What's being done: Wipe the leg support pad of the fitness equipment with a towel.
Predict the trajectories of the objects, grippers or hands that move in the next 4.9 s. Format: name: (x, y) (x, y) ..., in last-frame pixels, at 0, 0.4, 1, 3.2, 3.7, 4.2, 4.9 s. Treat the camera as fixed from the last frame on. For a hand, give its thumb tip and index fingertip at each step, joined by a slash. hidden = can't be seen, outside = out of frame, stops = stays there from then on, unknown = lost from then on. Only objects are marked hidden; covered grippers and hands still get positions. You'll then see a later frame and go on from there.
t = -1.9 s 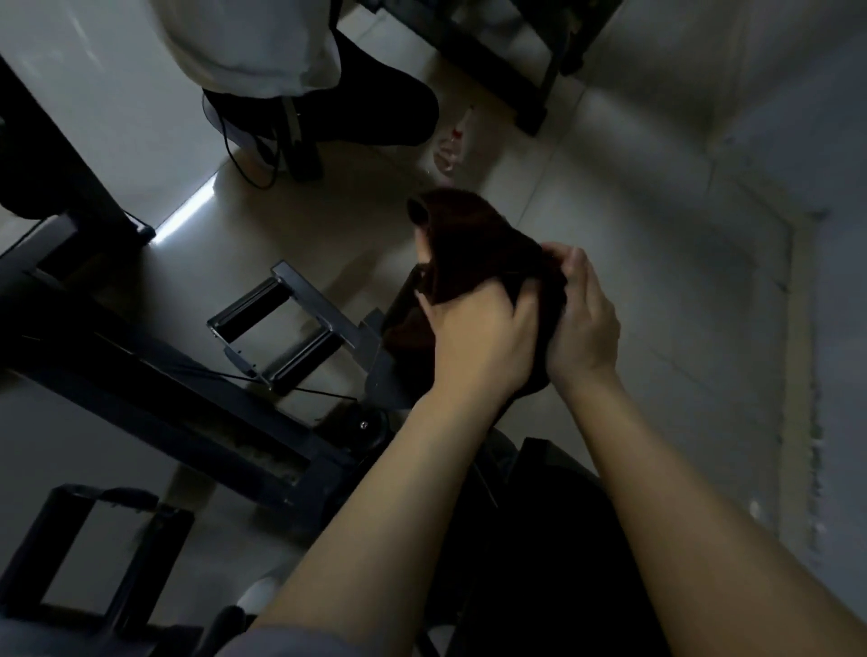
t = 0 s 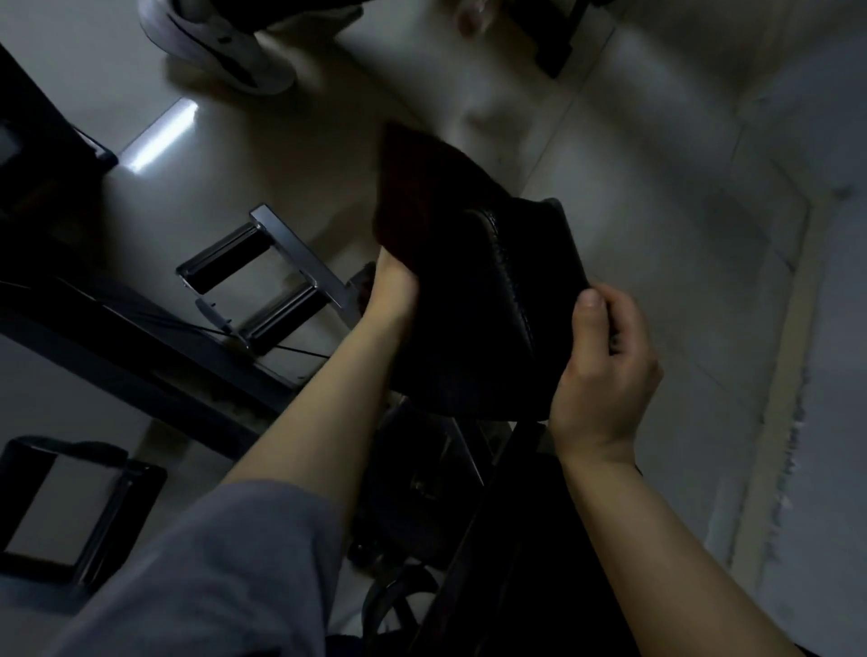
dark red towel: (423, 196) (434, 239) (456, 323) hidden hidden outside outside
right hand: (596, 293)/(572, 287) (598, 290)/(570, 282) (650, 290)/(560, 285) (513, 471)/(487, 449) unknown

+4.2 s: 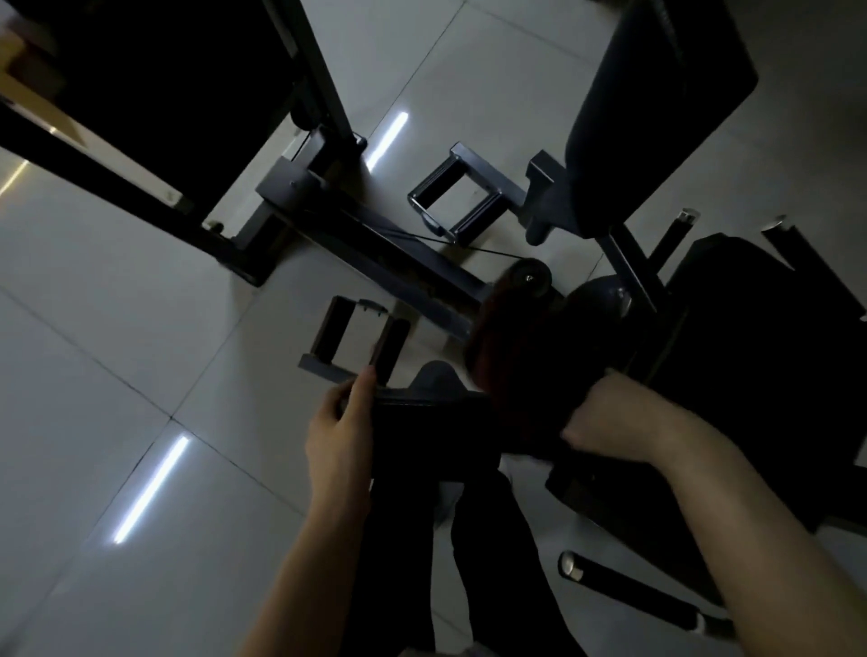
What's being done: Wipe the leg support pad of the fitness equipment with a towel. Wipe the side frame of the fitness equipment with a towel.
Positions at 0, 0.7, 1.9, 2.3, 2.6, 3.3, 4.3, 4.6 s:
dark red towel: (535, 363) (337, 399) (358, 387) (368, 391) (394, 375) (428, 375) (478, 405) (487, 421)
left hand: (372, 363)/(379, 377) (260, 374)/(332, 360) (271, 356)/(312, 382) (273, 366)/(304, 376) (373, 349)/(362, 335) (361, 343)/(367, 341) (421, 355)/(419, 372) (458, 375)/(459, 377)
right hand: (518, 449)/(553, 464) (360, 423)/(382, 374) (348, 383)/(349, 402) (374, 380)/(374, 397) (385, 380)/(390, 389) (425, 372)/(415, 365) (504, 388)/(450, 391) (458, 428)/(485, 395)

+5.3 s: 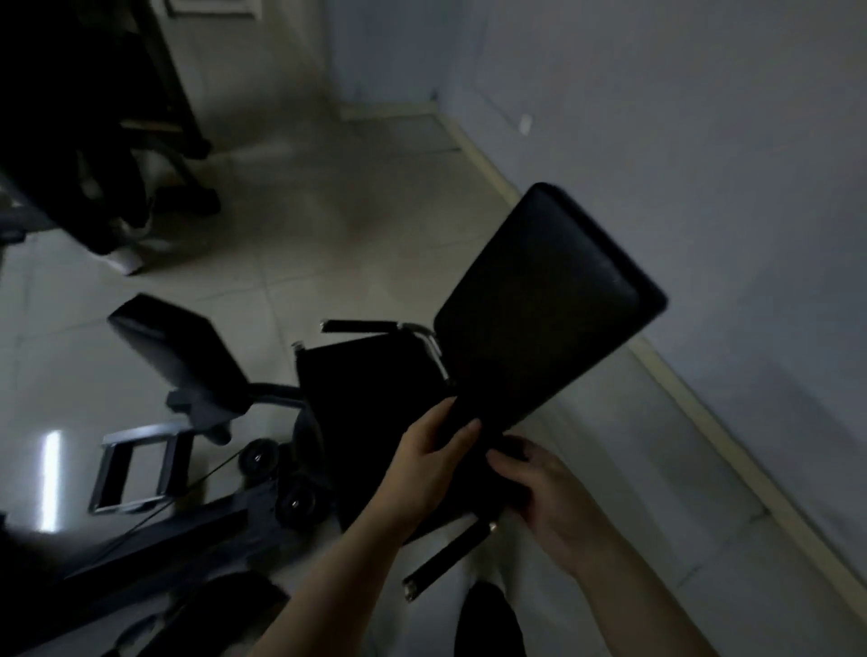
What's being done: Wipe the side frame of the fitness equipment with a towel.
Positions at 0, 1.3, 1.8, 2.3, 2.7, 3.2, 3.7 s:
dark red towel: (477, 461) (615, 213) (594, 206) (676, 292) (588, 373) (623, 310) (542, 398)
left hand: (478, 422)/(487, 405) (586, 223)/(566, 198) (593, 220)/(575, 195) (590, 346)/(538, 326) (580, 387)/(543, 350) (560, 397)/(522, 366) (547, 400)/(503, 379)
right hand: (485, 455)/(465, 435) (601, 209)/(590, 197) (594, 194)/(580, 188) (685, 303)/(673, 272) (590, 387)/(582, 356) (624, 320)/(625, 293) (541, 408)/(542, 388)

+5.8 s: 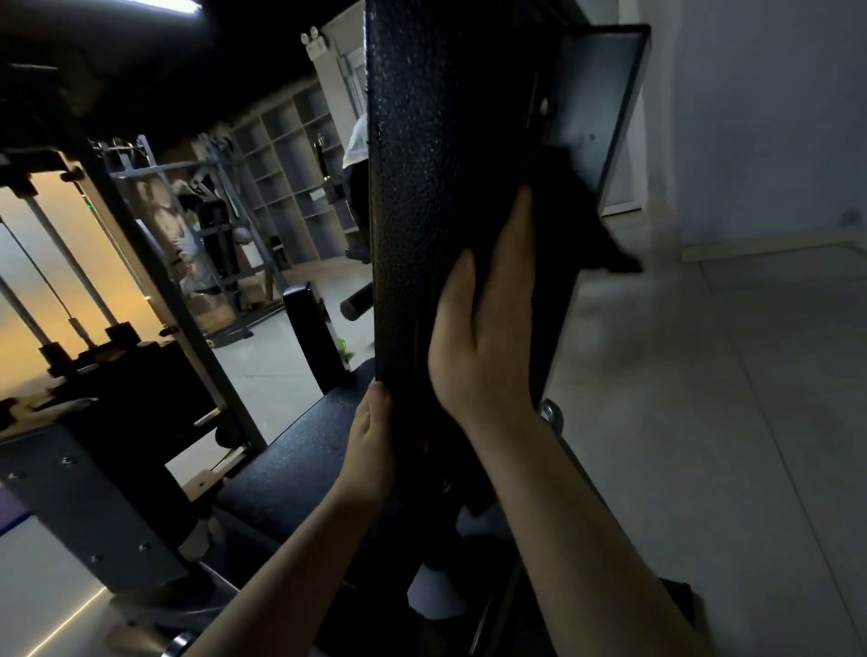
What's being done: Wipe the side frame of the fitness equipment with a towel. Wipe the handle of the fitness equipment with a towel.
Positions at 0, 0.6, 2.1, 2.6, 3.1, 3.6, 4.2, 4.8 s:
dark red towel: (562, 230) (511, 446) hidden hidden (596, 356) (452, 505) (355, 522) (387, 513)
left hand: (377, 367)/(422, 375) (445, 365)/(411, 325) unknown
right hand: (469, 251)/(524, 202) (517, 443)/(515, 404) unknown

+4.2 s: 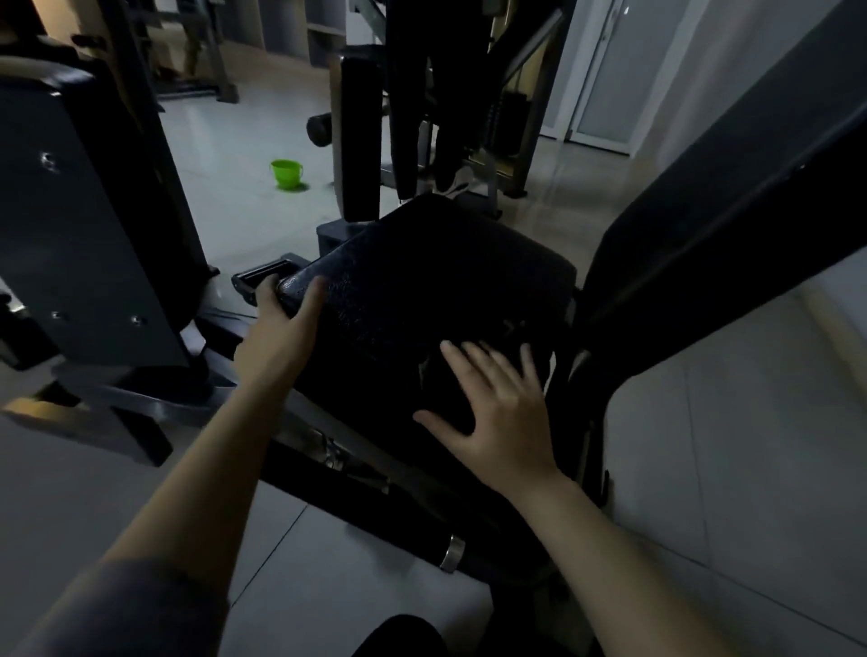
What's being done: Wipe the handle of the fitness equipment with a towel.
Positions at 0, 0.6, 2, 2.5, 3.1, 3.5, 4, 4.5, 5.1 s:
dark red towel: (488, 366) (512, 365) (435, 350) (446, 364) (388, 226) hidden outside outside outside
left hand: (318, 281)/(278, 276) (297, 276)/(277, 281) (431, 358)/(404, 354) (429, 374)/(447, 388) (301, 201)/(375, 224) unknown
right hand: (417, 403)/(451, 340) (488, 356)/(548, 352) (432, 367)/(459, 323) (456, 383)/(457, 326) (456, 157)/(427, 90) unknown

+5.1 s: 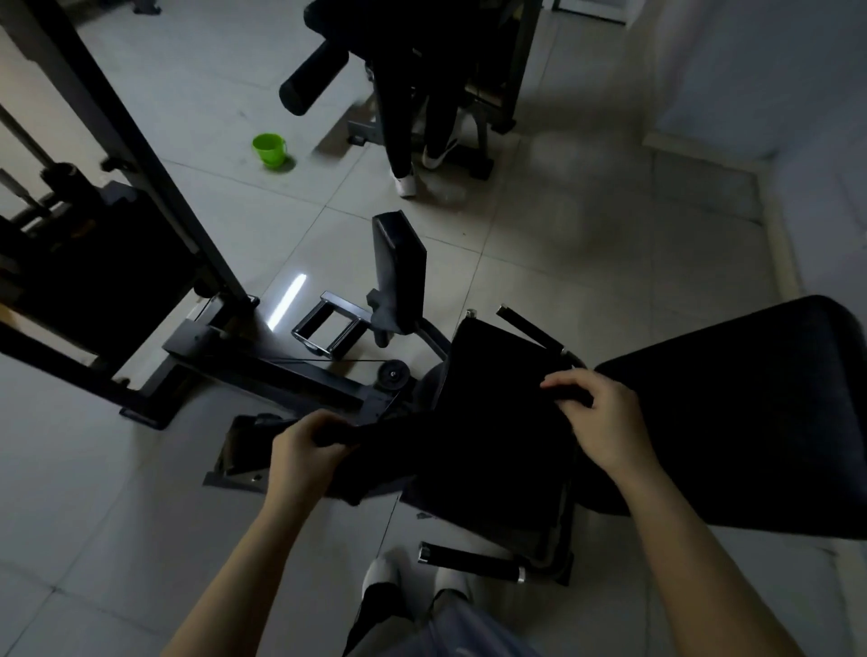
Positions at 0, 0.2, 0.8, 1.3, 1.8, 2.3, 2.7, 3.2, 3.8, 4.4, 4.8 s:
dark red towel: (447, 440) (460, 427) (444, 525) (476, 531) (440, 465) (476, 355) (484, 383) (489, 342) (495, 371) (551, 392) (536, 428)
left hand: (352, 438)/(354, 426) (371, 435)/(371, 440) (453, 476)/(477, 505) (462, 529)/(480, 509) (399, 454)/(404, 446) (431, 388)/(430, 390) (439, 366)/(440, 381) (448, 365)/(442, 386) (444, 371)/(436, 388) (446, 366)/(440, 388) (450, 364)/(443, 388)
right hand: (556, 397)/(538, 384) (556, 363)/(547, 364) (424, 536)/(421, 510) (501, 524)/(489, 511) (420, 466)/(441, 442) (467, 338)/(476, 320) (460, 385)/(473, 364) (499, 324)/(500, 334) (479, 362)/(487, 351) (546, 378)/(561, 385) (516, 403)/(549, 406)

